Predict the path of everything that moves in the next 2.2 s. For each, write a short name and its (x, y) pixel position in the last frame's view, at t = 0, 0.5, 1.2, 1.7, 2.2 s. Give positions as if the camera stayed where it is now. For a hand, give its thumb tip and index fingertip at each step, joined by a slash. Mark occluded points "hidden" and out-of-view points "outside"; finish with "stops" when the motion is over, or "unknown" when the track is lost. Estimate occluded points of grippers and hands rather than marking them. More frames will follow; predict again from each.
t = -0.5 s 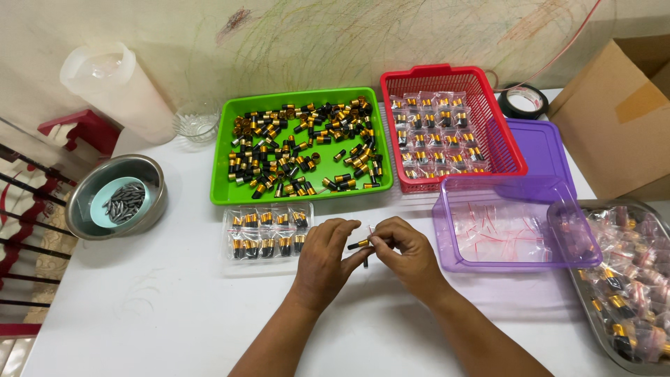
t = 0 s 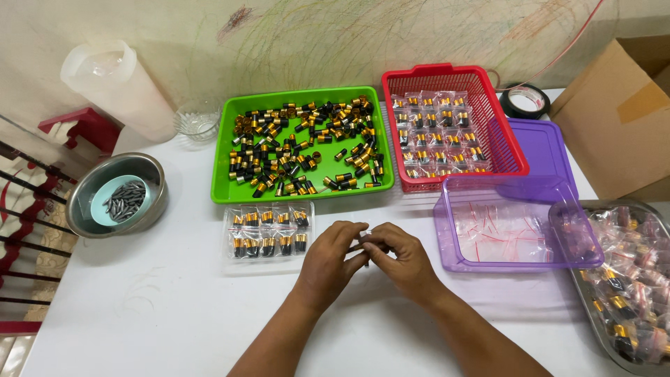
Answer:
black and gold cylindrical piece: (357, 246) (367, 233) (359, 242) (352, 242) (347, 241)
left hand: (371, 248)/(369, 226) (361, 232)/(359, 233) (370, 248)/(368, 221) (368, 242)/(363, 218) (362, 240)/(355, 214)
right hand: (366, 245)/(360, 240) (380, 232)/(373, 230) (367, 243)/(356, 242) (378, 235)/(367, 230) (366, 262)/(366, 257)

